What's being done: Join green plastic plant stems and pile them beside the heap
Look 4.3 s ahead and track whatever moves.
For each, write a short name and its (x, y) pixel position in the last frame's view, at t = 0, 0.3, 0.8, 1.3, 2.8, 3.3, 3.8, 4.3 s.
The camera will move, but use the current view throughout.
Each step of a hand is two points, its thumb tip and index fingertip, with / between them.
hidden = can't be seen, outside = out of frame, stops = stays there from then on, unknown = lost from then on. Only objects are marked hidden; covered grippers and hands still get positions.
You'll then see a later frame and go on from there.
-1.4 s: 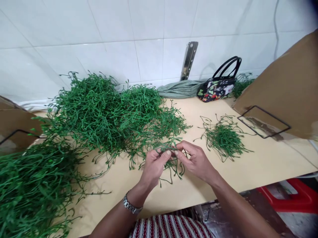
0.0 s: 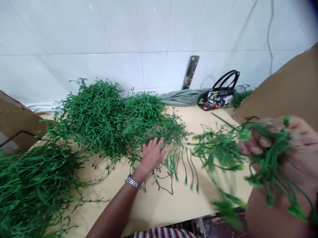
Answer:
bunch of green plastic stems: (238, 155) (234, 149) (194, 164) (186, 179) (175, 188) (177, 193) (174, 197) (174, 196)
left hand: (165, 149)/(164, 139) (164, 150)/(165, 140) (195, 161)/(192, 156) (184, 168)/(183, 166) (184, 168)/(185, 171) (182, 174)/(184, 177) (186, 182)/(183, 188) (181, 183)/(171, 188)
right hand: (264, 129)/(270, 132) (263, 129)/(260, 131) (187, 191)/(180, 189) (217, 151)/(215, 132) (189, 173)/(178, 158) (188, 180)/(185, 173) (188, 181)/(188, 181) (190, 184)/(190, 190)

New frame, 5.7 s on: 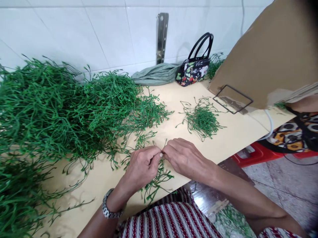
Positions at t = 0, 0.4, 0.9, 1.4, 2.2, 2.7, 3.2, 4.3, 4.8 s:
bunch of green plastic stems: (157, 178) (157, 177) (151, 175) (158, 175) stops
left hand: (159, 155)/(159, 164) (162, 154)/(161, 163) (154, 147)/(159, 148) (161, 143)/(163, 138) (158, 154)/(159, 156) (159, 153)/(161, 155) (162, 155)/(159, 159) (158, 158)/(157, 159) (159, 151)/(160, 145)
right hand: (167, 151)/(168, 158) (165, 155)/(165, 161) (215, 108)/(212, 105) (159, 154)/(164, 157) (163, 155)/(164, 156) (161, 156)/(165, 153) (162, 157)/(155, 147) (179, 154)/(175, 160) (198, 114)/(196, 109)

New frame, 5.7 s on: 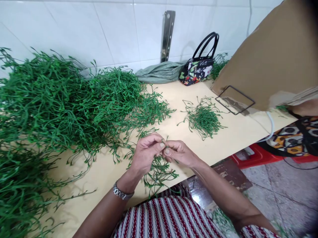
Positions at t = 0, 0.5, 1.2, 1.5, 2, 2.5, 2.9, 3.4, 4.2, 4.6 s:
bunch of green plastic stems: (159, 172) (161, 172) (158, 166) (161, 167) (163, 166) (158, 166) (150, 168) (154, 163) (162, 158) (162, 161)
left hand: (166, 145)/(166, 146) (162, 140)/(160, 143) (161, 134)/(160, 135) (165, 132)/(165, 131) (159, 146)/(160, 141) (162, 142)/(160, 143) (159, 146)/(153, 153) (162, 147)/(151, 152) (171, 130)/(171, 130) (169, 132)/(167, 136)
right hand: (164, 151)/(162, 157) (161, 152)/(160, 159) (208, 113)/(210, 111) (164, 147)/(162, 148) (162, 143)/(162, 137) (163, 141)/(165, 142) (165, 147)/(166, 150) (164, 147)/(167, 152) (200, 113)/(195, 109) (166, 135)/(162, 133)

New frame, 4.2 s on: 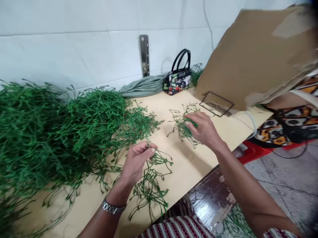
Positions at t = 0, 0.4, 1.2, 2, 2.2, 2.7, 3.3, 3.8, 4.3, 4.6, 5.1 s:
bunch of green plastic stems: (151, 183) (151, 186) (156, 170) (156, 168) (156, 168) (156, 163) (151, 185) (155, 178) (147, 176) (147, 175) (145, 184)
left hand: (157, 149)/(157, 148) (155, 152)/(154, 155) (159, 153)/(151, 164) (158, 153)/(152, 167) (156, 151)/(151, 166) (156, 156)/(149, 167) (155, 157)/(146, 168) (154, 152)/(147, 164) (144, 152)/(148, 152) (147, 153)/(147, 144) (148, 155)/(149, 149)
right hand: (184, 125)/(180, 121) (152, 155)/(149, 152) (158, 159)/(160, 159) unknown

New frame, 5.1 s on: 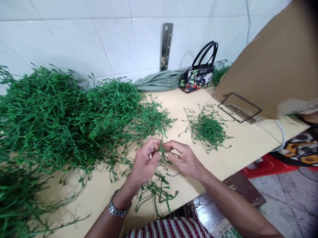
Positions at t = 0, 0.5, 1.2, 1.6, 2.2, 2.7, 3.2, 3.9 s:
bunch of green plastic stems: (157, 182) (157, 182) (159, 183) (152, 188) (159, 187) (153, 176) (156, 179) (153, 183)
left hand: (162, 153)/(164, 147) (167, 156)/(166, 149) (166, 159)/(160, 161) (161, 159)/(161, 166) (157, 156)/(155, 159) (157, 146)/(157, 145) (158, 149)/(156, 153) (165, 155)/(151, 162)
right hand: (165, 154)/(162, 150) (165, 155)/(167, 154) (165, 160)/(168, 159) (167, 160)/(165, 161) (171, 158)/(173, 165) (202, 124)/(199, 118) (159, 150)/(160, 152) (166, 154)/(165, 161)

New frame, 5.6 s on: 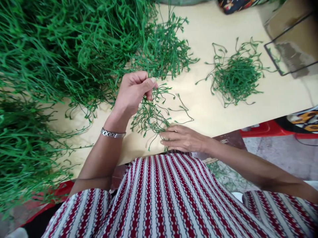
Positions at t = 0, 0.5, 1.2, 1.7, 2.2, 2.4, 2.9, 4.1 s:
bunch of green plastic stems: (154, 114) (154, 102) (163, 113) (163, 113) (161, 116) (156, 116) (158, 119) (153, 115)
left hand: (156, 79)/(152, 92) (157, 71)/(158, 78) (160, 88)/(153, 88) (158, 88)/(153, 89) (160, 97)/(150, 103) (157, 93)/(145, 103) (161, 100)/(144, 108) (158, 84)/(153, 84)
right hand: (169, 149)/(163, 144) (171, 120)/(164, 120) (174, 94)/(167, 84) (161, 98)/(158, 98) (160, 94)/(156, 94) (158, 96)/(150, 93) (161, 99)/(159, 108) (153, 89)/(153, 88)

